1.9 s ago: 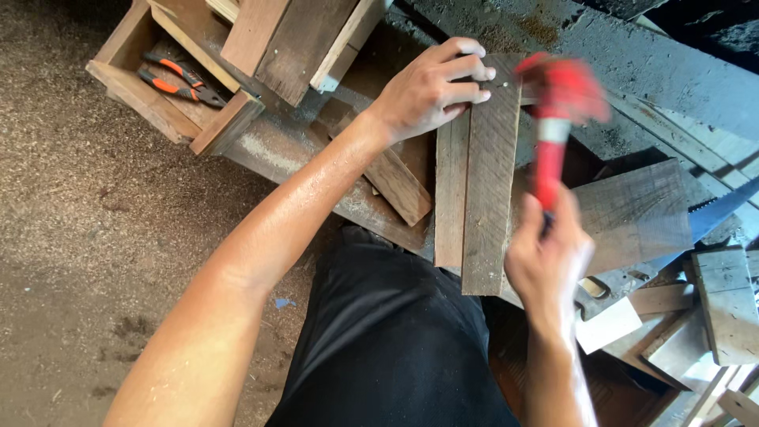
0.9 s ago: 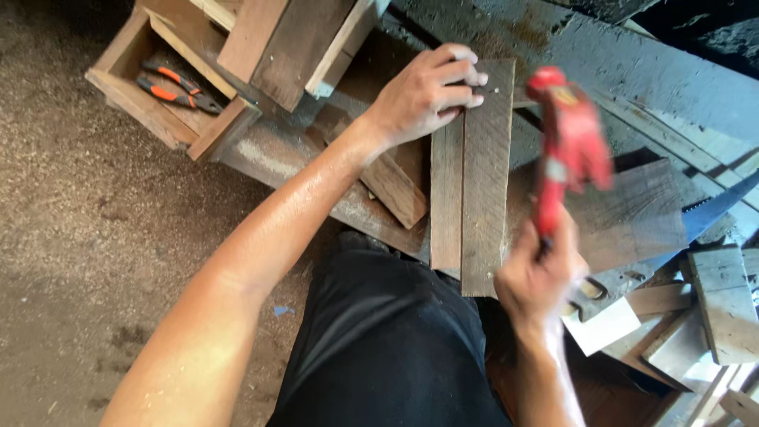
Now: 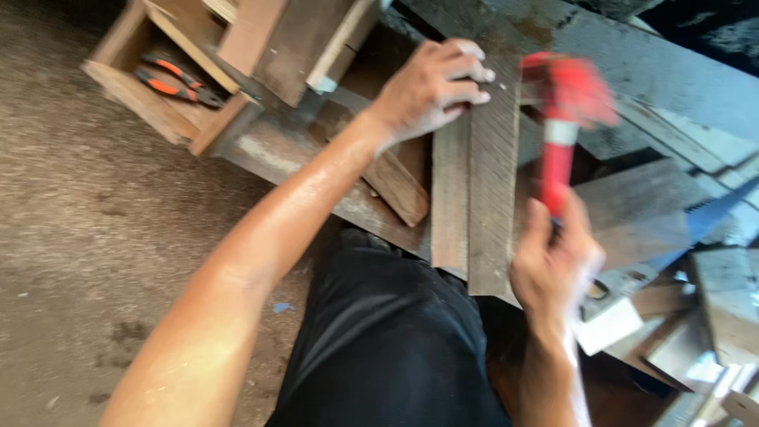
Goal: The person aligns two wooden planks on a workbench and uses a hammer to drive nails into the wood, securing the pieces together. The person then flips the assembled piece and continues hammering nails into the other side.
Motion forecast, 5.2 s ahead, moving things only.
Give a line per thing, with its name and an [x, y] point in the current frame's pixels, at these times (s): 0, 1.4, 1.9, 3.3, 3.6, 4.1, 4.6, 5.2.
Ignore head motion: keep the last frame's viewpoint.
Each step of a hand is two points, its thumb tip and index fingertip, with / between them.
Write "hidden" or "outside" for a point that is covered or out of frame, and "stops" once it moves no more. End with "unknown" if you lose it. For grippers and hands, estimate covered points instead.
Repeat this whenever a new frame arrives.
red claw hammer: [560, 145] [569, 187] [576, 183] [640, 149] [586, 155] [580, 148] [555, 147] [534, 129]
right hand: [536, 194]/[542, 174] [509, 226]/[536, 224] [525, 219]/[544, 220] [567, 202]/[564, 198] [550, 207]/[553, 201] [543, 194]/[548, 189] [534, 204]/[536, 201] [530, 194]/[534, 188]

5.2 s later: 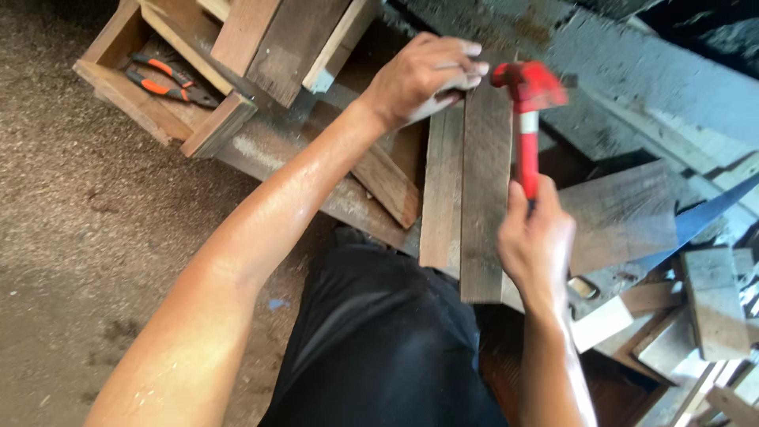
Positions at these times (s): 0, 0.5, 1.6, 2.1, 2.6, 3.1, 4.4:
red claw hammer: [529, 133] [625, 172] [607, 162] [583, 169] [571, 158] [556, 168] [582, 153]
left hand: [466, 105]/[474, 93] [466, 99]/[476, 89] [468, 102]/[475, 92] [465, 102]/[474, 93] [466, 99]/[468, 90] [458, 100]/[466, 86] [455, 86]/[467, 70]
right hand: [525, 197]/[529, 191] [549, 218]/[551, 211] [547, 210]/[548, 204] [535, 206]/[542, 199] [510, 206]/[536, 212] [495, 212]/[524, 211] [548, 181]/[548, 188]

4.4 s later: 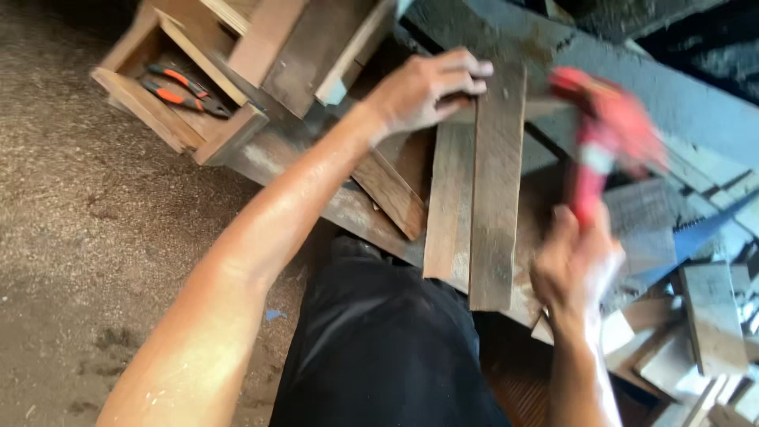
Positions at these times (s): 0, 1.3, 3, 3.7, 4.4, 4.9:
red claw hammer: [594, 164] [560, 141] [552, 121] [662, 116] [567, 222] [633, 265]
grey-brown wooden plank: [497, 187] [489, 182] [499, 177] [499, 183] [480, 197] [536, 97]
light brown wooden plank: [448, 202] [440, 204] [447, 207] [443, 209] [433, 243] [517, 249]
dark brown wooden board: [534, 107] [451, 100] [455, 106] [465, 112] [448, 126] [465, 158]
left hand: [467, 96]/[481, 80] [443, 99]/[426, 82] [443, 100]/[434, 82] [446, 103]/[433, 77] [427, 98]/[420, 88] [429, 116]/[426, 71]
right hand: [560, 190]/[560, 197] [566, 196]/[574, 195] [555, 172]/[571, 183] [551, 192]/[560, 202] [526, 276]/[531, 278] [560, 299]/[561, 271]

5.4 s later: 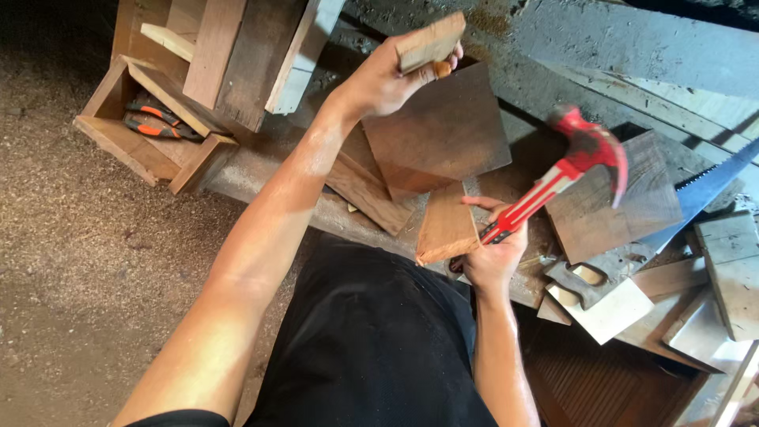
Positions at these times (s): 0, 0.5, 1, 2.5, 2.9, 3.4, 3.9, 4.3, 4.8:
red claw hammer: [543, 192] [543, 214] [533, 210] [541, 212] [573, 242] [572, 194] [567, 192] [540, 184] [591, 203]
grey-brown wooden plank: [429, 47] [512, 87] [521, 107] [508, 76] [513, 71] stops
light brown wooden plank: [448, 225] [467, 236] [446, 236] [442, 210] [456, 208] [456, 208] [456, 208] [456, 208] [464, 211]
dark brown wooden board: [439, 133] [442, 146] [454, 159] [454, 142] [466, 138] stops
left hand: [447, 72]/[466, 47] [500, 108]/[532, 84] [514, 126]/[556, 104] [485, 85]/[508, 63] [415, 143]/[445, 135] [363, 134]/[430, 38] [401, 192]/[413, 90] [432, 213]/[456, 139] [436, 203]/[471, 173]
right hand: [455, 219]/[491, 220] [453, 232]/[488, 225] [452, 245]/[481, 232] [461, 227]/[488, 231] [508, 232]/[514, 240] [535, 217]/[527, 227] [539, 213]/[528, 223] [510, 204]/[510, 213] [562, 212]/[571, 226]

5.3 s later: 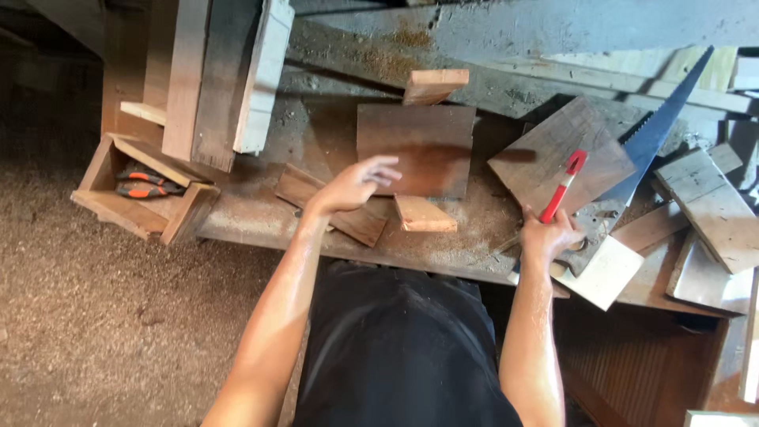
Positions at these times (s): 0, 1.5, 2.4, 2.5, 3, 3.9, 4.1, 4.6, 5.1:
red claw hammer: [560, 192] [564, 307] [593, 204] [598, 197] [600, 186] [617, 224] [524, 275] [326, 228] [279, 219]
reddish square wooden board: [561, 160] [441, 150] [408, 153] [413, 154] [405, 147] [411, 176] [217, 226] stops
left hand: [376, 185]/[400, 158] [351, 121]/[363, 85] [336, 83]/[349, 48] [337, 77]/[351, 48] [332, 72]/[343, 40] [327, 112]/[304, 66] [285, 197]/[250, 155] [208, 232]/[204, 206] [303, 227]/[319, 221]
right hand: [527, 210]/[546, 214] [491, 288]/[498, 292] [511, 200]/[546, 216] [507, 196]/[542, 210] [512, 193]/[545, 209] [545, 222]/[552, 217] [499, 293]/[513, 286] [390, 233]/[418, 200] [405, 283]/[446, 245]

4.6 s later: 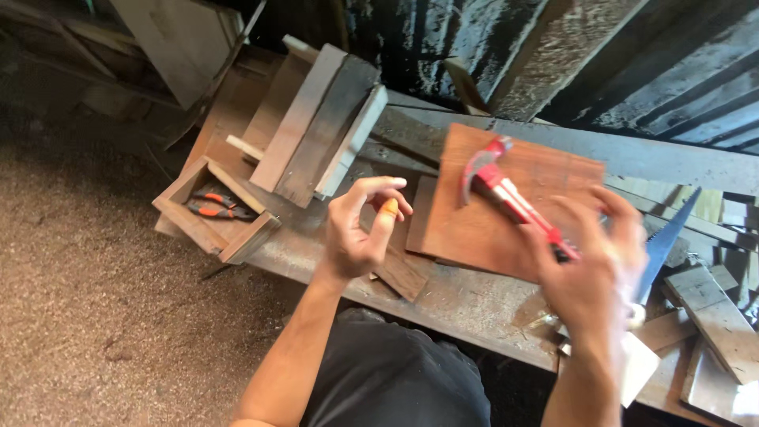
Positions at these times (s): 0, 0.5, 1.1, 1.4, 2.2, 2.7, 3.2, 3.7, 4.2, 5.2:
red claw hammer: [516, 204] [495, 188] [495, 188] [495, 188] [495, 188] [495, 188] hidden hidden hidden [523, 187]
left hand: [390, 204]/[398, 183] [403, 237]/[417, 235] [391, 231]/[405, 233] [388, 231]/[403, 231] [333, 255]/[357, 247] [329, 242]/[347, 244] [280, 231]/[290, 237] [278, 218]/[287, 228] [255, 186]/[268, 190] [390, 213]/[396, 211]
right hand: [529, 230]/[562, 205] [578, 245]/[615, 219] [538, 240]/[543, 250] [551, 253]/[555, 248] [413, 271]/[400, 247] [333, 240]/[329, 231] [264, 193]/[268, 191] [275, 213]/[290, 199] [299, 164]/[299, 165] [555, 246]/[573, 227]

